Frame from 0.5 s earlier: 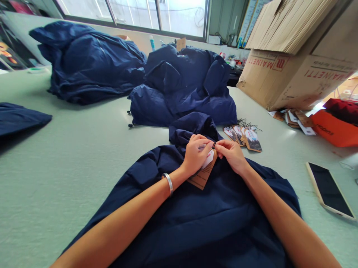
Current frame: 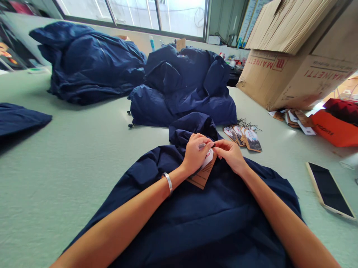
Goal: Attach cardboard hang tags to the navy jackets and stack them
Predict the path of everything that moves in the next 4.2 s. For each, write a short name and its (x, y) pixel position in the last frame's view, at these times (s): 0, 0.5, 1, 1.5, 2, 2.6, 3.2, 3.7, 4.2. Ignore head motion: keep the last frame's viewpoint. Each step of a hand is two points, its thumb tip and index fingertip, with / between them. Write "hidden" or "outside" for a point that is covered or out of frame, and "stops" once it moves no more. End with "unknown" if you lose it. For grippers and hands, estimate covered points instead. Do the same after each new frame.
left hand: (212, 143)/(212, 145) (212, 142)/(213, 146) (213, 142)/(214, 145) (212, 147)/(216, 146) (214, 148)/(217, 151) (216, 146)/(218, 147) (215, 147)/(216, 149) stops
right hand: (212, 149)/(212, 147) (207, 153)/(212, 156) (208, 151)/(210, 149) (213, 145)/(215, 146) (215, 143)/(216, 143) (216, 143)/(215, 143) (220, 139)/(221, 143) (222, 138)/(221, 141) (214, 146)/(216, 147)

